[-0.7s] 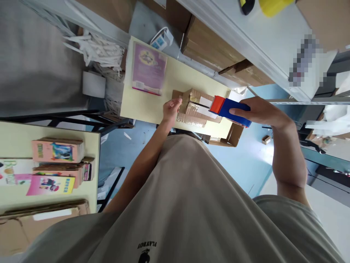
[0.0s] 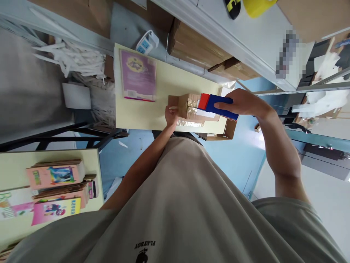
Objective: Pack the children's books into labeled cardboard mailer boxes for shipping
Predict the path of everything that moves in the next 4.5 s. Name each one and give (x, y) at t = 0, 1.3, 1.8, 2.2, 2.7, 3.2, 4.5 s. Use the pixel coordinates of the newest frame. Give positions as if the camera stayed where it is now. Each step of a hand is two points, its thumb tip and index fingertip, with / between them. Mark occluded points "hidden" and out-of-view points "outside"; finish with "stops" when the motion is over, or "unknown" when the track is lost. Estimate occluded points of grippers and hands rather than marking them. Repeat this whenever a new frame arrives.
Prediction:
blue and orange tape dispenser: (218, 106) (217, 110) (216, 110) (236, 114) (219, 114) (219, 114) (271, 42)
small cardboard mailer box: (191, 109) (211, 113) (214, 113) (213, 112) (210, 113) hidden (204, 115)
left hand: (179, 105)/(176, 104) (195, 107)/(190, 104) (193, 106)/(190, 116) (185, 105)/(182, 117) (181, 107)/(181, 117) unknown
right hand: (212, 107)/(223, 111) (212, 113)/(216, 109) (212, 114)/(214, 109) (235, 115)/(236, 116) (217, 116)/(220, 114) (219, 116)/(220, 116) (211, 110)/(211, 109)

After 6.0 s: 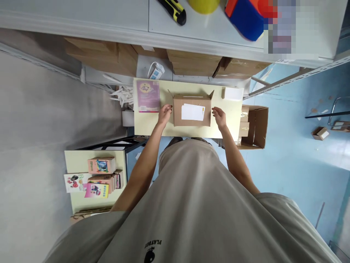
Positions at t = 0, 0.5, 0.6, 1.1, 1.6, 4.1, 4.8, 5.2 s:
small cardboard mailer box: (192, 110) (194, 98) (195, 100) (196, 98) (195, 101) (193, 109) stops
purple children's book: (148, 96) (148, 96) (148, 96) (148, 96) (148, 96) hidden (182, 75) (198, 103)
right hand: (213, 107)/(211, 108) (214, 109)/(211, 113) (214, 109)/(210, 114) (210, 101)/(205, 96) (206, 100)/(202, 90) unknown

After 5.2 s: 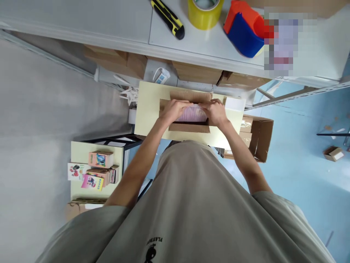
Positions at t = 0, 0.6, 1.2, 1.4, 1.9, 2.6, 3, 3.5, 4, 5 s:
blue and orange tape dispenser: (247, 29) (247, 29) (247, 29) (247, 29) (247, 29) (247, 29) (247, 29) (247, 29) (248, 25) (177, 120)
left hand: (187, 106)/(194, 104) (184, 116)/(190, 114) (165, 119)/(166, 112) (176, 123)/(177, 115) (177, 126)/(172, 111) (174, 118)/(175, 115) (174, 114)/(175, 112) (177, 96)/(179, 95) (209, 70)/(211, 68) (170, 127)/(167, 119)
right hand: (202, 107)/(197, 106) (201, 115)/(197, 117) (216, 122)/(213, 113) (203, 124)/(201, 115) (205, 125)/(206, 117) (206, 118)/(206, 115) (207, 120)/(207, 116) (226, 92)/(226, 85) (225, 30)/(230, 40) (172, 128)/(181, 125)

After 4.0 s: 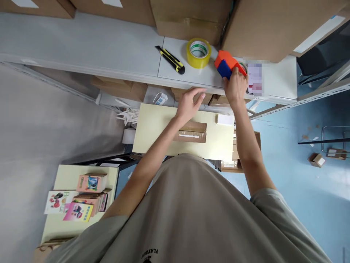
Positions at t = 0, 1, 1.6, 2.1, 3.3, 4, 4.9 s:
blue and orange tape dispenser: (229, 66) (182, 134) (177, 143) (185, 145) (188, 128) (191, 129) (198, 134)
left hand: (205, 94)/(206, 92) (174, 140)/(171, 134) (163, 134)/(164, 135) (163, 131)/(166, 134) (177, 131)/(174, 129) (180, 134)/(181, 128) (175, 130)/(174, 132)
right hand: (214, 69)/(218, 75) (176, 141)/(183, 139) (169, 148)/(179, 143) (170, 146)/(189, 147) (170, 126)/(185, 124) (176, 131)/(191, 130) (191, 135)/(198, 129)

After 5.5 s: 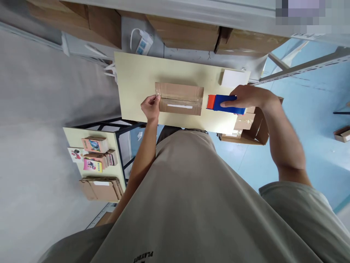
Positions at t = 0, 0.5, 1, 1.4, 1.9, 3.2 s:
blue and orange tape dispenser: (225, 104) (229, 104) (215, 108) (225, 90) outside outside
small cardboard mailer box: (179, 99) (178, 98) (179, 99) (184, 101) (184, 101) (182, 89)
left hand: (160, 92)/(159, 97) (158, 93)/(157, 97) (157, 95)/(157, 97) (174, 80)/(173, 72) outside (161, 94)/(161, 96)
right hand: (220, 107)/(233, 108) (222, 106)/(234, 106) (210, 110)/(214, 111) (224, 96)/(231, 96) outside (203, 99)/(204, 98)

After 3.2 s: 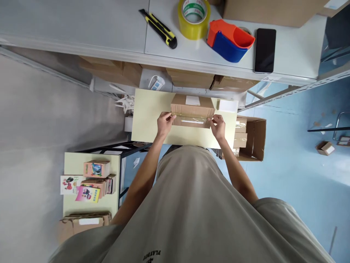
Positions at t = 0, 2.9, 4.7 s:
white shipping label: (228, 105) (224, 107) (234, 113)
left hand: (175, 116)/(174, 118) (221, 105)/(221, 103) (232, 114)/(231, 112)
right hand: (208, 118)/(208, 118) (235, 106)/(233, 106) (250, 107)/(244, 115)

